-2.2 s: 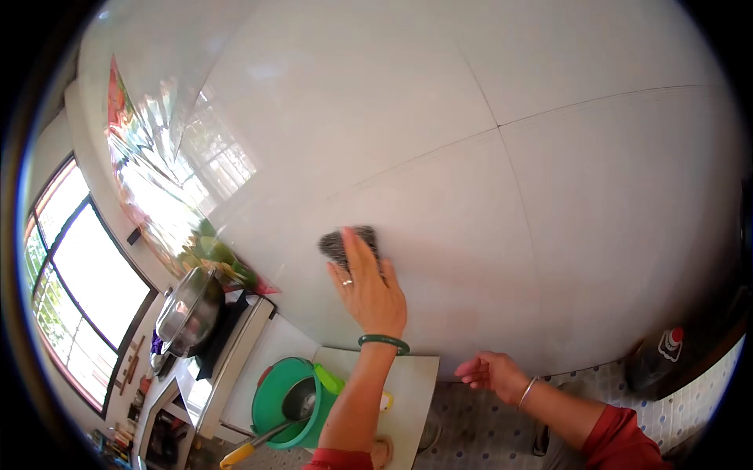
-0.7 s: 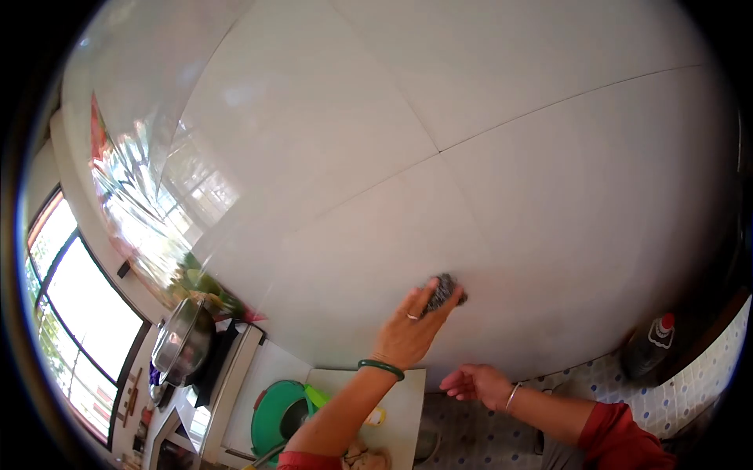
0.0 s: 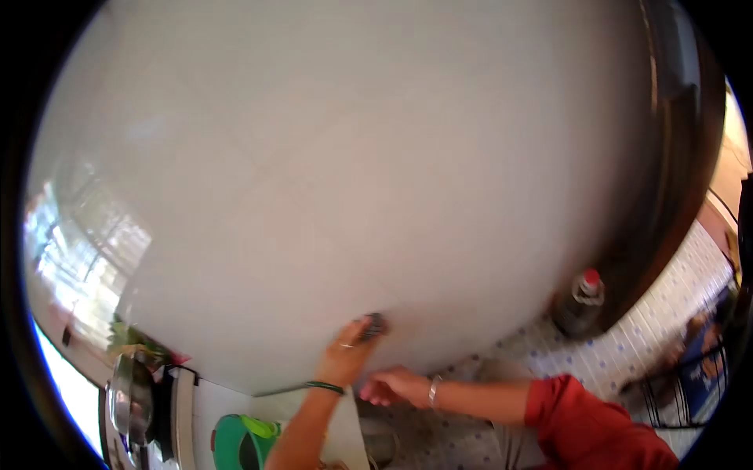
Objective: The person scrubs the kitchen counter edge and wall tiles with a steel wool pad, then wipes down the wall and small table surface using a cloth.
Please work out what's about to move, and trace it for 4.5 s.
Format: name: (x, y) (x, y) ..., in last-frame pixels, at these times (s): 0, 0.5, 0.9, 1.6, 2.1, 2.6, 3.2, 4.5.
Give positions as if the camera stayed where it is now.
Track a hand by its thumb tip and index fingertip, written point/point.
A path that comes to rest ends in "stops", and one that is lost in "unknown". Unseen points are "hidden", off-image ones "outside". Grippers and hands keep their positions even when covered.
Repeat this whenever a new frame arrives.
steel wool pad: (374, 325) (302, 296) (390, 380) (355, 415) (356, 417) (117, 337) (193, 347) (196, 378)
left hand: (364, 343)/(379, 328) (308, 319)/(315, 291) (399, 405)/(409, 386) (330, 428)/(352, 402) (343, 444)/(354, 426) (354, 419)/(357, 409) (362, 430)/(369, 428) (354, 431)/(360, 427)
right hand: (369, 375)/(364, 392) (364, 413)/(373, 420) (397, 440)/(411, 432) (347, 427)/(343, 408) (344, 402)/(341, 408) (128, 335)/(113, 337) (214, 356)/(206, 356) (210, 386)/(207, 382)

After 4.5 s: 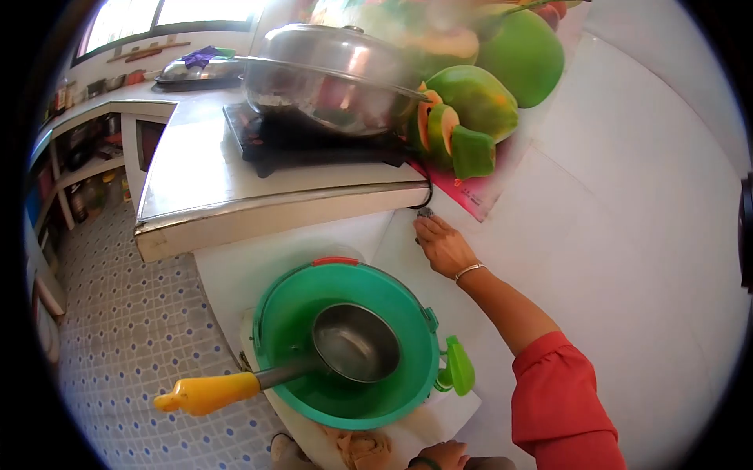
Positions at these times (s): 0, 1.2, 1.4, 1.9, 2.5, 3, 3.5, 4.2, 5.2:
steel wool pad: (424, 216) (432, 209) (433, 208) (460, 296) (480, 379) (495, 278) (502, 369) (479, 381) (457, 408)
left hand: (463, 450)/(458, 448) (469, 468)/(466, 460) (468, 465)/(464, 456) (465, 469)/(459, 463) outside/(465, 459) outside/(464, 463) outside outside (439, 417)/(467, 418)
right hand: (422, 242)/(421, 233) (455, 200)/(444, 186) (433, 236)/(431, 225) (420, 335)/(416, 324) (484, 402)/(478, 391) (490, 307)/(488, 294) (504, 393)/(498, 381) (482, 402)/(472, 395) (481, 406)/(474, 396)

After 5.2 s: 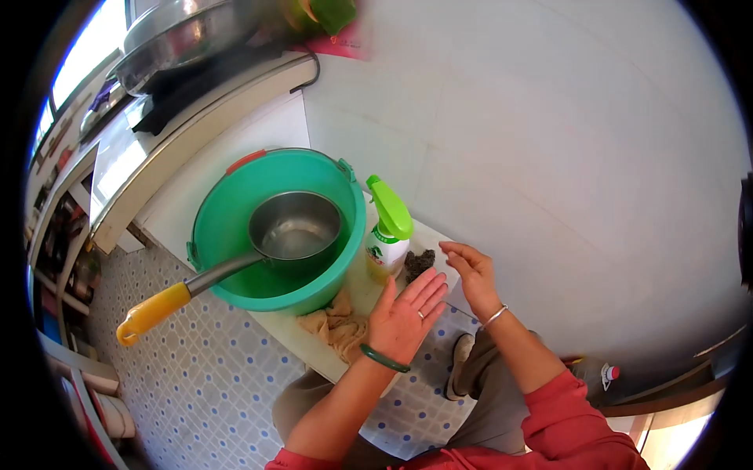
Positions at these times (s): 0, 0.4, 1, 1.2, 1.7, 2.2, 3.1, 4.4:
beige cloth: (338, 328) (338, 328) (323, 328) (419, 346) (494, 328) (482, 319) (493, 330) (480, 341)
left hand: (389, 275)/(435, 271) (338, 279)/(408, 252) (341, 292)/(416, 258) (341, 317)/(406, 271) (443, 323)/(449, 308) (413, 308)/(423, 283) (412, 290)/(420, 279) (502, 341)/(509, 319)
right hand: (451, 254)/(441, 245) (408, 312)/(404, 304) (352, 332)/(348, 306) (412, 307)/(397, 296) (494, 285)/(468, 287) (534, 264)/(490, 276) (548, 257)/(533, 263) (508, 297)/(467, 291)

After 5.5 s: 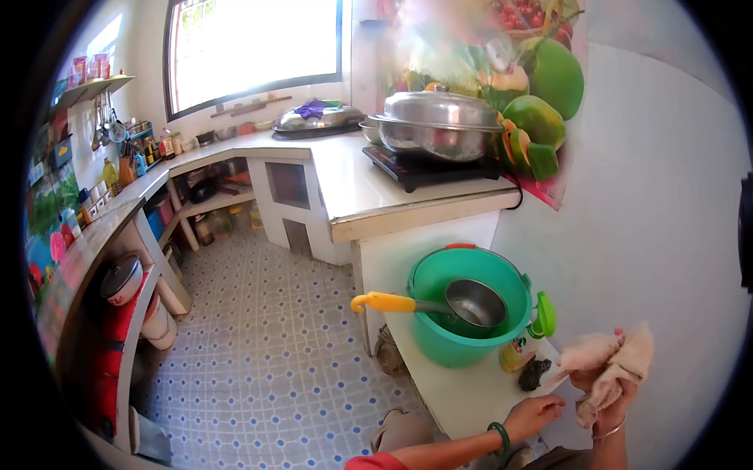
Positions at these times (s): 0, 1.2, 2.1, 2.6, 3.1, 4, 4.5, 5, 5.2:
beige cloth: (611, 367) (355, 200) (386, 221) (477, 204) (511, 203) (527, 236) (495, 243) (519, 275) (535, 296)
left hand: (557, 408)/(563, 403) (528, 390)/(523, 389) (542, 388)/(544, 382) (546, 385)/(539, 389) (546, 383)/(543, 386) (550, 397)/(543, 400) (544, 396)/(541, 396) (548, 394)/(544, 393) (549, 398)/(547, 395)
right hand: (631, 365)/(618, 339) (360, 189)/(364, 185) (409, 246)/(401, 244) (490, 226)/(485, 223) (512, 219)/(510, 214) (529, 266)/(522, 245) (499, 262)/(494, 250) (516, 297)/(512, 287) (533, 317)/(529, 308)

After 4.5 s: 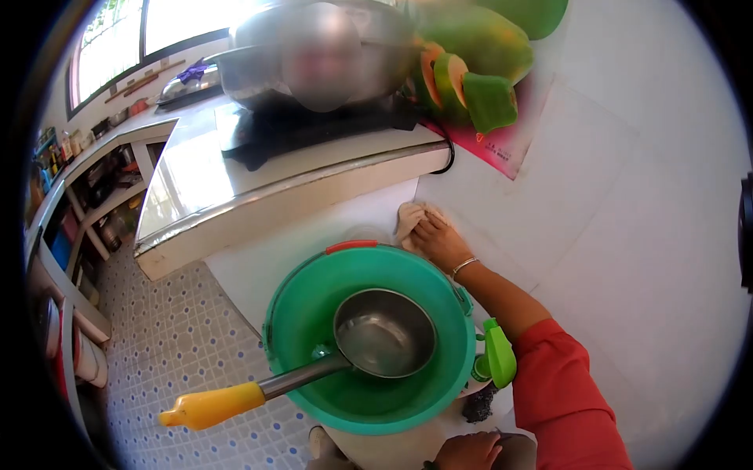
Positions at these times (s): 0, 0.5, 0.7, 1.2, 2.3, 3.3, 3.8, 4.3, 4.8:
beige cloth: (415, 221) (452, 266) (477, 296) (548, 374) (565, 374) (478, 234) (427, 233) (420, 250) (516, 350)
left hand: (499, 444)/(494, 439) (504, 439)/(498, 433) (506, 443)/(503, 435) (487, 448)/(479, 436) (481, 453)/(472, 441) (477, 463)/(474, 452) (483, 468)/(479, 453) (484, 459)/(483, 439) (480, 460)/(477, 444)
right hand: (422, 247)/(414, 231) (449, 297)/(443, 284) (476, 326)/(469, 312) (553, 399)/(546, 387) (567, 401)/(557, 390) (478, 269)/(465, 245) (431, 262)/(424, 244) (425, 276)/(419, 263) (519, 374)/(512, 361)

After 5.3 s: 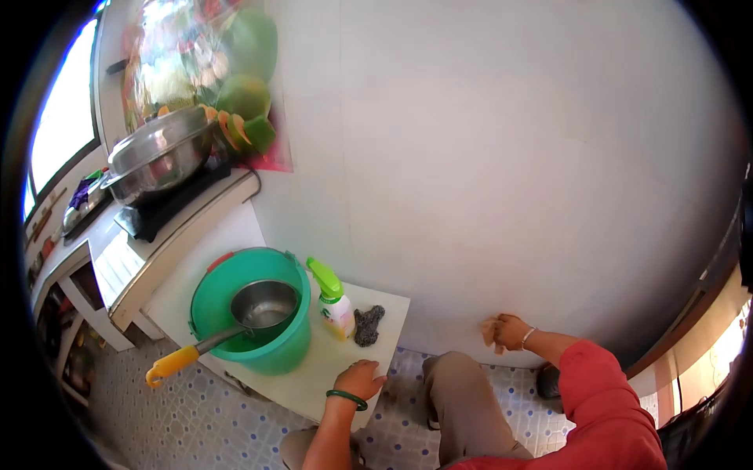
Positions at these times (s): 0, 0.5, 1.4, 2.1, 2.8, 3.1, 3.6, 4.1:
beige cloth: (492, 331) (526, 97) (421, 292) (462, 308) (498, 321) (492, 201) (446, 331) (522, 337)
left hand: (384, 378)/(375, 364) (404, 376)/(393, 363) (402, 392)/(394, 376) (397, 380)/(391, 359) (400, 378)/(395, 364) (399, 375)/(394, 359) (399, 365)/(396, 349) (402, 370)/(397, 358)
right hand: (496, 344)/(498, 341) (545, 113)/(538, 73) (431, 310)/(415, 302) (391, 332)/(381, 326) (512, 333)/(503, 330) (492, 235)/(476, 220) (454, 337)/(446, 336) (522, 349)/(513, 344)

